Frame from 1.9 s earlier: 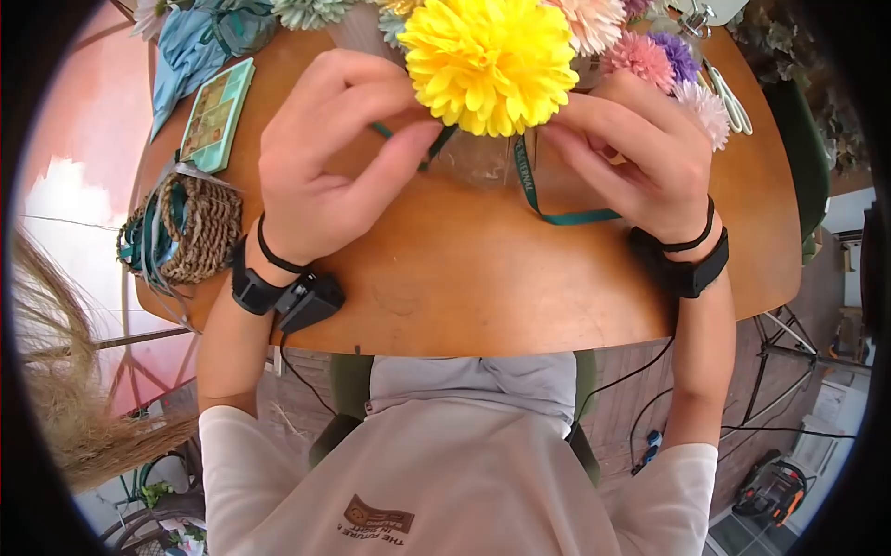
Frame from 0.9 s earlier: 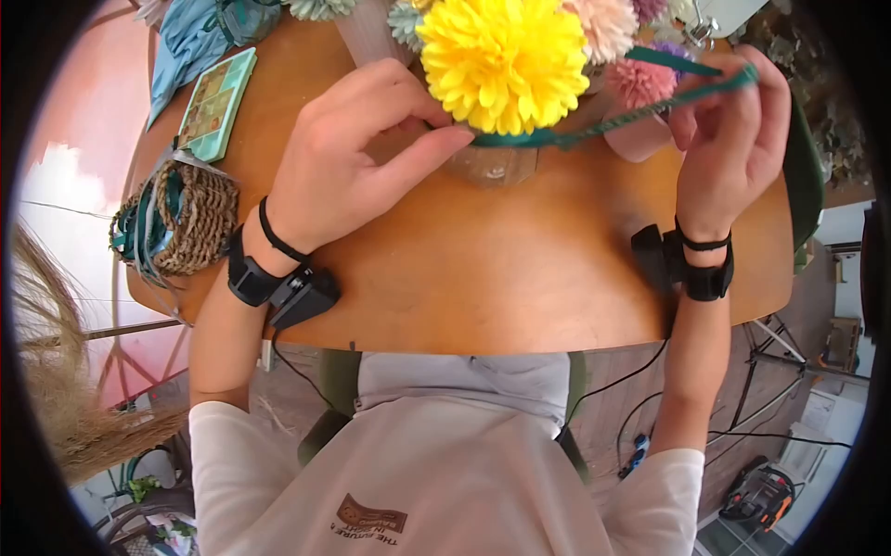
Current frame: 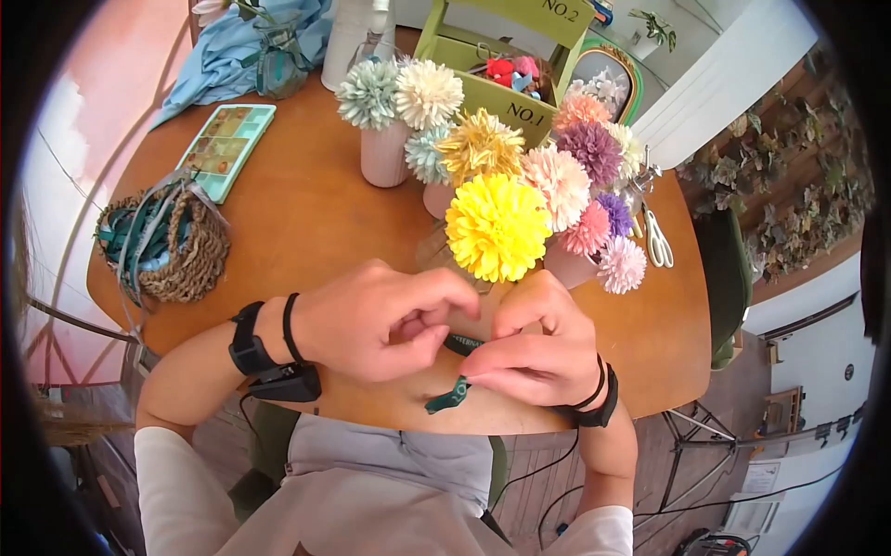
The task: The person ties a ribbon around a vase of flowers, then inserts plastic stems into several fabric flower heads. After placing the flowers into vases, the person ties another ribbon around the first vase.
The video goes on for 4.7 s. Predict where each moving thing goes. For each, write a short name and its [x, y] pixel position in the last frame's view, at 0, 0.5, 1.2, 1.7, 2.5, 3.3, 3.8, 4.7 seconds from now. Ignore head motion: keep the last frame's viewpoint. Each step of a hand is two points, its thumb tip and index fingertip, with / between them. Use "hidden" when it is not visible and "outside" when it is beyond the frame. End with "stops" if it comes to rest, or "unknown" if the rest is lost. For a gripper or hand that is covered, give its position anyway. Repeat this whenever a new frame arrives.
dark green ribbon: [454, 389] [465, 354] [489, 336] [387, 366] [101, 300] [163, 223] hidden hidden
glass vase with yellow and blush flowers: [466, 261] [466, 261] [466, 261] [466, 261] [466, 261] [466, 261] [466, 261] [314, 191]
left hand: [439, 330]/[457, 334] [424, 276]/[416, 288] [437, 300]/[417, 301] [266, 331]/[229, 336] [85, 134]/[89, 159] [234, 107]/[224, 109] [457, 286]/[472, 208] [311, 180]/[303, 129]
right hand: [471, 371]/[476, 358] [519, 370]/[521, 377] [532, 313]/[533, 329] [580, 271]/[552, 304] [579, 231]/[561, 276] [580, 232]/[559, 270] stops

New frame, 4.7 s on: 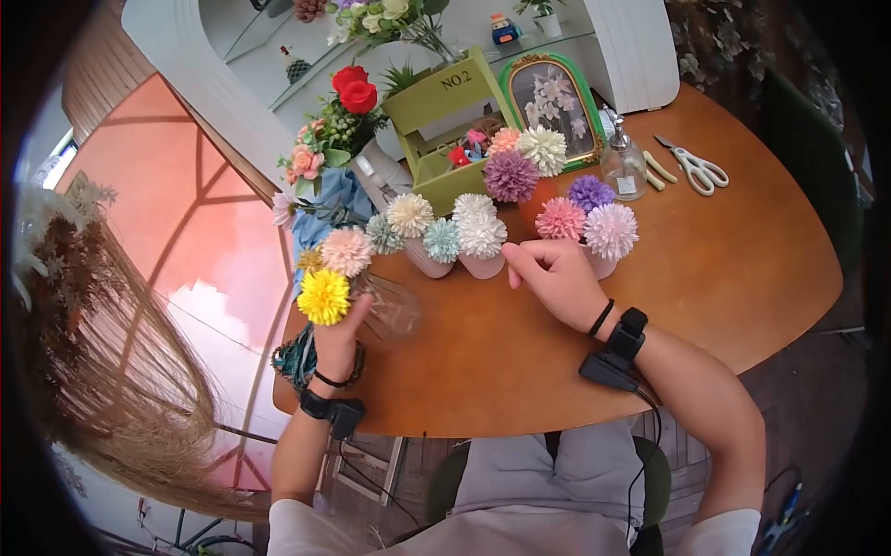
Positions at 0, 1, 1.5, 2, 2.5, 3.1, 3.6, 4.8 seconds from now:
glass vase with yellow and blush flowers: [383, 303] [383, 279] [382, 288] stops
left hand: [363, 300]/[350, 277] [376, 270]/[363, 259] [444, 346]/[438, 308] [487, 302]/[482, 270] [476, 287]/[475, 266] [472, 289]/[475, 276] [470, 291]/[477, 285] [467, 290]/[476, 292]
right hand: [506, 252]/[518, 282] [503, 259]/[516, 290] [502, 273]/[516, 299] [528, 249]/[536, 277] [539, 250]/[557, 274] [535, 252]/[552, 278] [539, 250]/[555, 275] [553, 248]/[564, 268]

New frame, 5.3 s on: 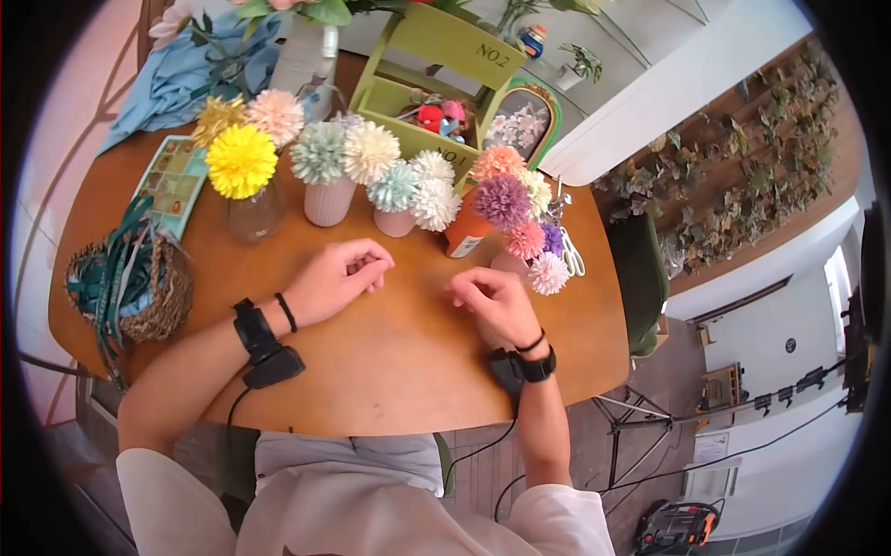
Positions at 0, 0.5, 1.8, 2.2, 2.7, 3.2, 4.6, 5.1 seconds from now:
pale pink fabric flower: [547, 272] [547, 272] [453, 275] [446, 287] [445, 288] [443, 288] hidden [443, 281]
coral pink fabric flower: [523, 239] [523, 239] [523, 239] [523, 239] [516, 242] [570, 255] [445, 287] [420, 297]
left hand: [385, 267]/[387, 271] [385, 266]/[386, 271] [385, 282]/[386, 277] [383, 280]/[378, 278] [382, 280]/[378, 279] [385, 282]/[385, 272] [379, 304]/[368, 299] [379, 290]/[389, 283]
right hand: [456, 286]/[452, 288] [552, 276]/[573, 263] [478, 260]/[475, 255] [476, 266]/[472, 264] [518, 246]/[528, 235] [582, 272]/[585, 272] [466, 282]/[471, 280] [447, 295]/[447, 287]

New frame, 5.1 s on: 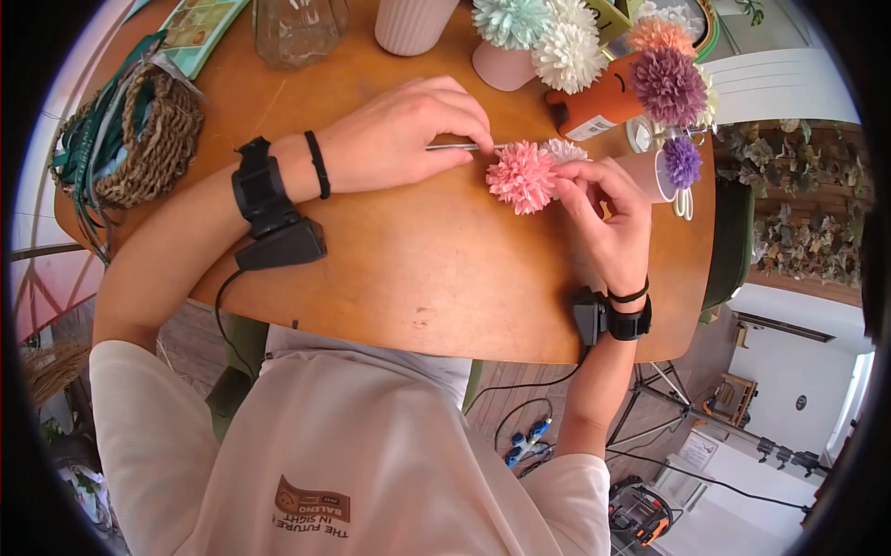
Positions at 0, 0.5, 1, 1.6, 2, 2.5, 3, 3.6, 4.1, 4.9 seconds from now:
violet fabric flower: [681, 161] [681, 161] [681, 161] [681, 163] [760, 194] [555, 152] [589, 162] [587, 214] [552, 229] [555, 224]
left hand: [463, 153]/[480, 145] [466, 154]/[475, 152] [469, 155]/[476, 149] [470, 148]/[473, 146] [479, 142]/[488, 127] [479, 203]/[490, 182] [482, 172]/[477, 165] [435, 149]/[420, 140] [450, 163]/[439, 148] [452, 156]/[461, 137]
right hand: [559, 185]/[561, 174] [549, 200]/[554, 180] [606, 181]/[605, 175] [697, 162]/[702, 164] [777, 219]/[772, 211] [585, 163]/[582, 157] [612, 179]/[610, 176] [610, 216]/[614, 209] [561, 247]/[570, 222] [583, 224]/[593, 213]

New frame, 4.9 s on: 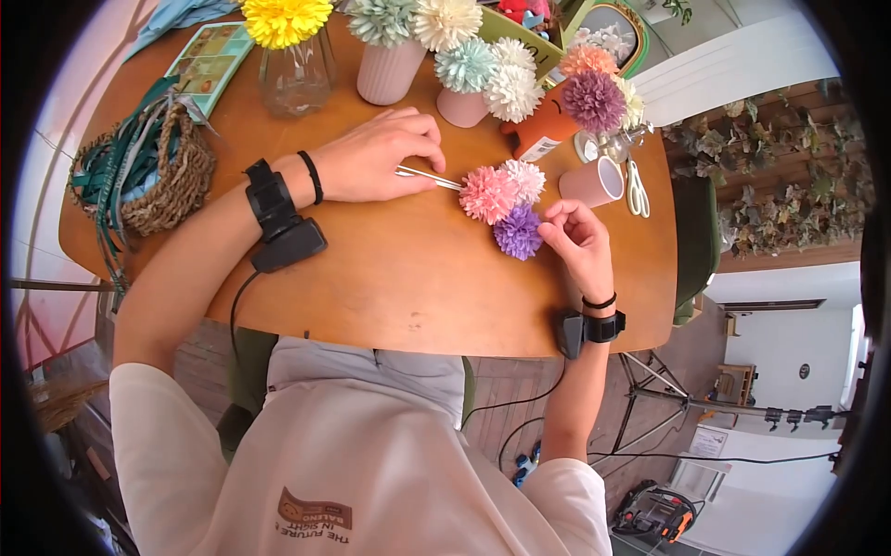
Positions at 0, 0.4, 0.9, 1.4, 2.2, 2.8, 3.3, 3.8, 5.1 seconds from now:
mauve fabric flower: [593, 101] [593, 101] [641, 84] [513, 137] [551, 210] stops
cream fabric flower: [628, 104] [628, 104] [628, 104] [628, 104] [628, 104] [625, 108] [691, 136] [492, 150] [539, 195]
left hand: [426, 184]/[432, 168] [430, 180]/[427, 173] [436, 151]/[445, 138] [456, 163]/[448, 163] [440, 175]/[448, 169] [444, 168]/[447, 168] [445, 147]/[456, 134] [449, 166]/[455, 154] [433, 160]/[431, 156]
right hand: [542, 228]/[548, 218] [601, 152]/[615, 129] [666, 112]/[670, 105] [538, 158]/[538, 158] [578, 229]/[579, 229] [641, 110]/[647, 110] [719, 136]/[721, 132] [512, 147]/[517, 143] [604, 53]/[616, 52]

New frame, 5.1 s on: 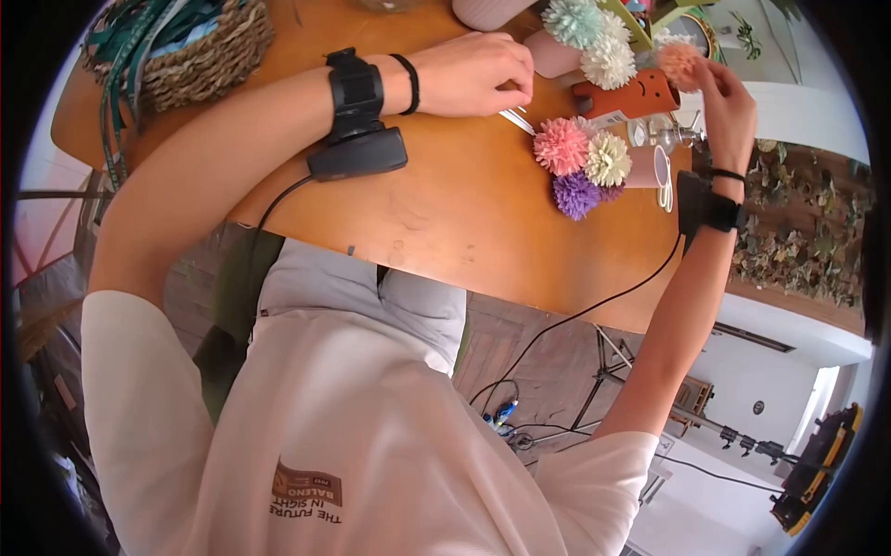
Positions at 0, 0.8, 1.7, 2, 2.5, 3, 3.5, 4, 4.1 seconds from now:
peach fabric flower: [679, 64] [601, 68] [595, 224] stops
left hand: [522, 96]/[516, 93] [562, 94]/[578, 82] [520, 102]/[512, 98] [524, 107]/[513, 101] [527, 100]/[519, 96] [553, 15]/[512, 63] [544, 11]/[500, 71] [540, 2]/[499, 65] [541, 3]/[499, 67]
right hand: [697, 61]/[702, 63] [645, 68]/[638, 60] [612, 240]/[615, 227] [643, 216]/[644, 201] [640, 159]/[633, 152] [687, 191]/[670, 211] [668, 183]/[656, 208] [664, 177]/[652, 200] [664, 178]/[651, 200]

